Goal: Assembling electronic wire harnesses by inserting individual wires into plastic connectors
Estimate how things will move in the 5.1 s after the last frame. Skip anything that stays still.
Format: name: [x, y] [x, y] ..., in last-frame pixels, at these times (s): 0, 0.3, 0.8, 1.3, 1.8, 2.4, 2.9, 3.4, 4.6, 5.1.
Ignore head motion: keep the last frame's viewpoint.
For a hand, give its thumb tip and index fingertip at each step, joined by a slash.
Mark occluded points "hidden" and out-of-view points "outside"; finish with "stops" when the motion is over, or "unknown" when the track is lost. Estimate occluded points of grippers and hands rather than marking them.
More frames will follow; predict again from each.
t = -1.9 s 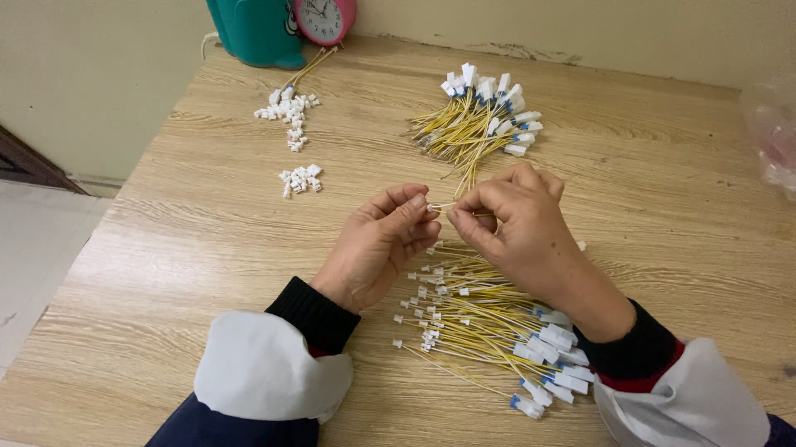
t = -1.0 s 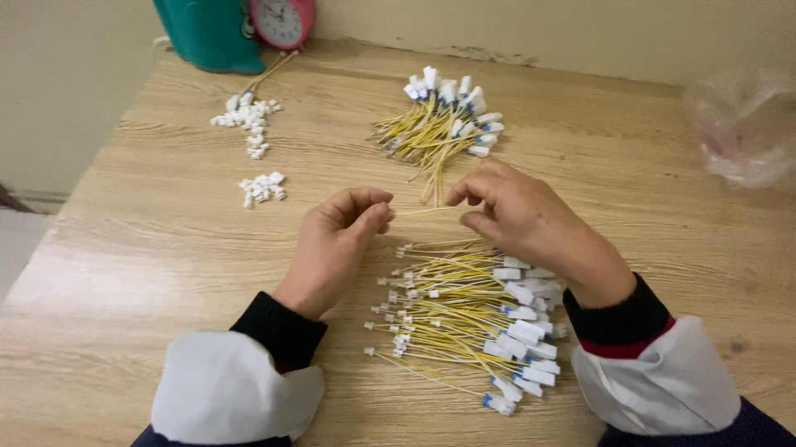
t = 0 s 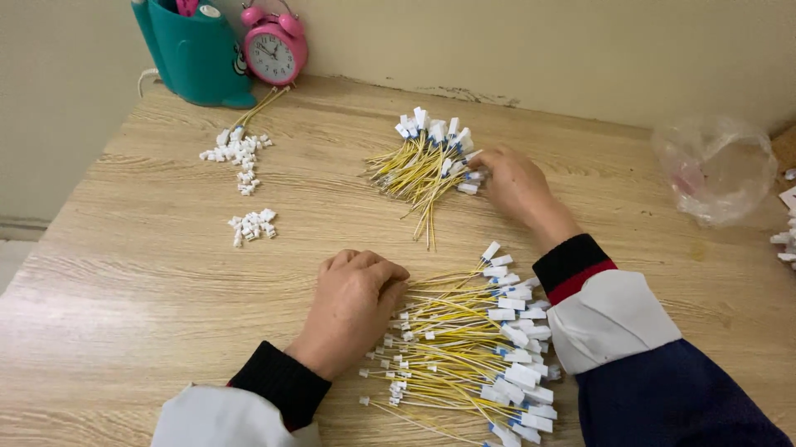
yellow and white wire harness: [438, 189] [440, 189] [431, 201] [383, 250] [388, 240] [404, 254] [411, 250] [422, 241] [403, 254] [403, 253]
left hand: [401, 285]/[403, 278] [401, 286]/[405, 279] [384, 251]/[383, 227] [414, 262]/[406, 251] [364, 228]/[364, 240] [398, 251]/[399, 245] [400, 251]/[398, 240] [383, 244]/[376, 231] [385, 256]/[385, 232] [378, 251]/[385, 236]
right hand: [487, 181]/[468, 171] [493, 179]/[480, 174] [467, 209]/[458, 182] [416, 266]/[399, 218] [435, 252]/[420, 210] [406, 262]/[402, 257] [414, 249]/[411, 252] [425, 245]/[427, 248] [413, 265]/[410, 259] [414, 263]/[411, 257]

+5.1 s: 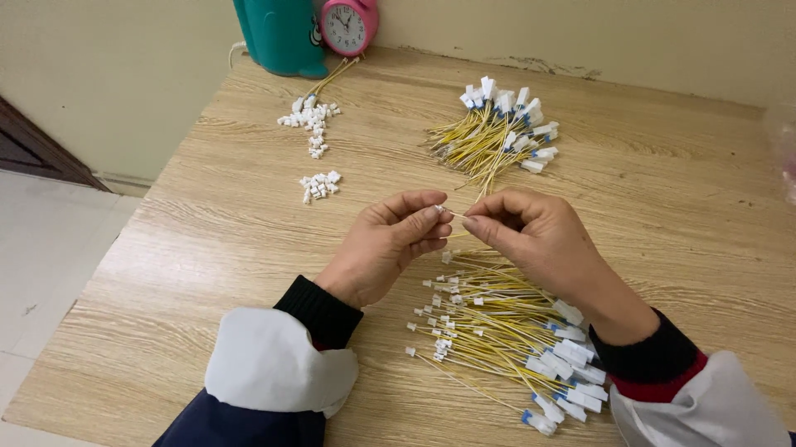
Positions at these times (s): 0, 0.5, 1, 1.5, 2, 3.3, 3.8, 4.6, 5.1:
yellow and white wire harness: [460, 216] [461, 216] [462, 215] [463, 221] [463, 222] [465, 216] [465, 218] [496, 251] hidden
small white plastic connector: [439, 209] [440, 210] [442, 211] [449, 216] [439, 210] [445, 216] [447, 219] [448, 254] hidden
left hand: [436, 211]/[443, 199] [437, 212]/[444, 202] [440, 215]/[444, 203] [448, 221]/[449, 210] [432, 210]/[440, 202] [435, 217]/[436, 201] [435, 220]/[438, 205] [444, 233]/[455, 225] [453, 261]/[461, 255]
right hand: [471, 226]/[468, 220] [475, 220]/[469, 221] [475, 220]/[472, 222] [470, 226]/[466, 228] [461, 223]/[458, 221] [467, 227]/[473, 233] [464, 230]/[473, 238] [495, 230]/[495, 225] [545, 143]/[542, 139]

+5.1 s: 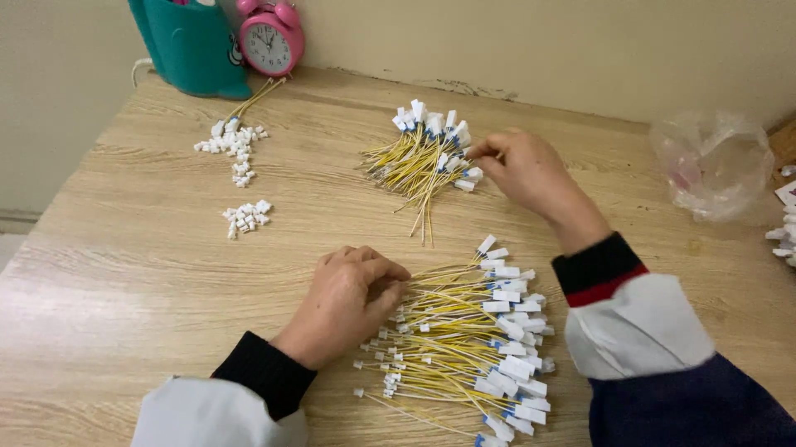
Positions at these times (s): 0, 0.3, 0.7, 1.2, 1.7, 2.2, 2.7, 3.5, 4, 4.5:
yellow and white wire harness: hidden hidden hidden hidden hidden hidden [439, 166] [400, 232] [418, 227] [443, 223]
left hand: [399, 290]/[406, 281] [402, 284]/[405, 281] [402, 285]/[404, 282] [397, 287]/[403, 280] [396, 289]/[403, 282] [396, 289]/[403, 282] [395, 289]/[401, 280] [359, 230]/[360, 213] [374, 234]/[383, 248] [355, 227]/[365, 262]
right hand: [477, 165]/[474, 161] [461, 166]/[450, 159] [449, 172]/[452, 164] [453, 180]/[451, 172] [500, 173]/[488, 159] [491, 193]/[468, 168] [478, 172]/[468, 160] [450, 232]/[433, 194] [470, 228]/[455, 186] [513, 222]/[501, 180]

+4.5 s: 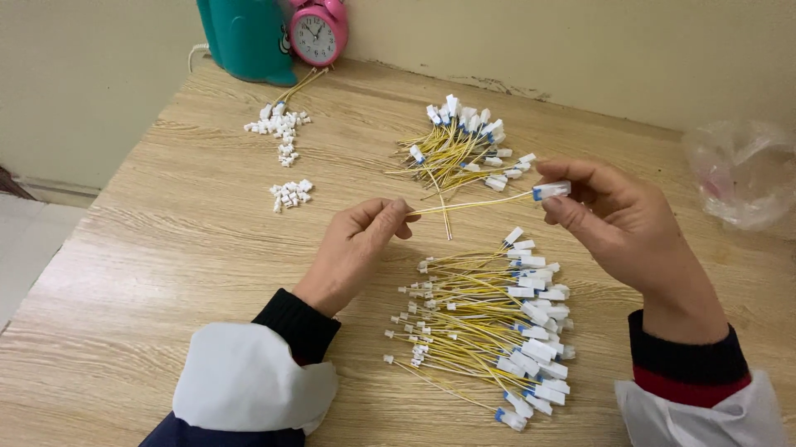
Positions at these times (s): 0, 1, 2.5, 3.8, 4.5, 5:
yellow and white wire harness: [483, 204] [440, 221] [441, 220] [439, 226] [453, 229] [455, 233]
left hand: [401, 203]/[406, 236] [431, 228]/[431, 223] [324, 195]/[319, 195] [407, 219]/[412, 208] [410, 224]/[417, 213] [413, 225]/[418, 213]
right hand: [550, 206]/[540, 167] [442, 215]/[434, 220] [444, 220]/[438, 220] [444, 226]/[439, 220] [446, 220]/[441, 222] [443, 226]/[443, 230]

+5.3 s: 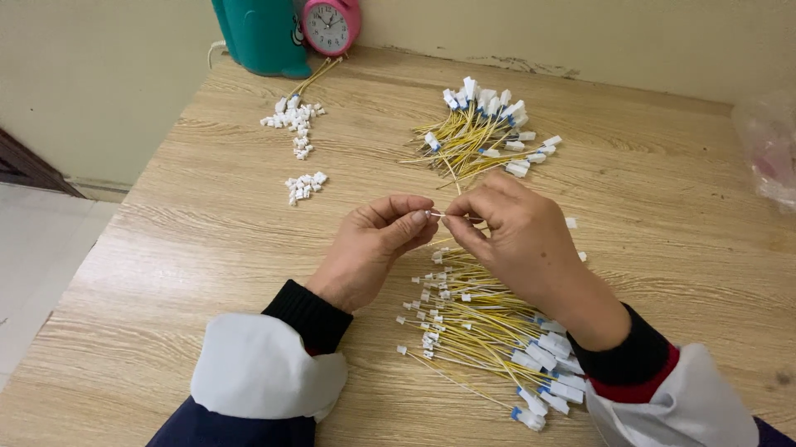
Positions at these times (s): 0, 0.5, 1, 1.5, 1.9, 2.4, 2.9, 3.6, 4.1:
yellow and white wire harness: [465, 220] [466, 218] [461, 217] [457, 218] [454, 212] [454, 213] [453, 220] [491, 243] hidden
small white plastic connector: [428, 214] [429, 212] [423, 207] [423, 209] [425, 211] [427, 213] [431, 217] [441, 250] hidden
left hand: [424, 214]/[430, 203] [423, 213]/[429, 205] [418, 211]/[424, 201] [418, 215]/[424, 202] [418, 217]/[425, 205] [420, 218]/[426, 206] [423, 221]/[426, 210] [437, 248]/[444, 241] [425, 229]/[437, 219]
right hand: [448, 212]/[451, 220] [446, 209]/[446, 215] [444, 215]/[438, 214] [442, 226]/[444, 227] [448, 214]/[454, 219] [447, 216]/[457, 225] [442, 223]/[451, 226] [507, 178]/[505, 172] [458, 204]/[471, 210]

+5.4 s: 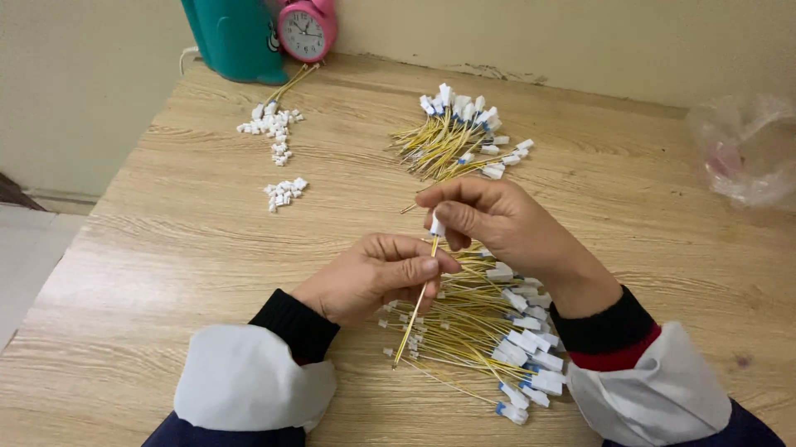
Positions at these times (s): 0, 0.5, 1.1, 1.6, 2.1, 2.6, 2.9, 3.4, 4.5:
yellow and white wire harness: [420, 293] [412, 263] [426, 249] [458, 216] [428, 223] [418, 224] [425, 216] [425, 219] [425, 224]
left hand: [438, 262]/[449, 268] [423, 234]/[440, 238] [427, 247]/[431, 252] [395, 216]/[402, 214] [415, 221]/[415, 219] [390, 201]/[383, 184] [270, 206]/[259, 197] [305, 197]/[301, 194] [394, 212]/[404, 203]
right hand: [437, 209]/[420, 203] [449, 223]/[434, 204] [477, 224]/[463, 205] [536, 195]/[521, 183] [453, 224]/[446, 204] [437, 223]/[437, 227] [441, 218]/[438, 219] [439, 220]/[439, 219] [431, 230]/[428, 227]

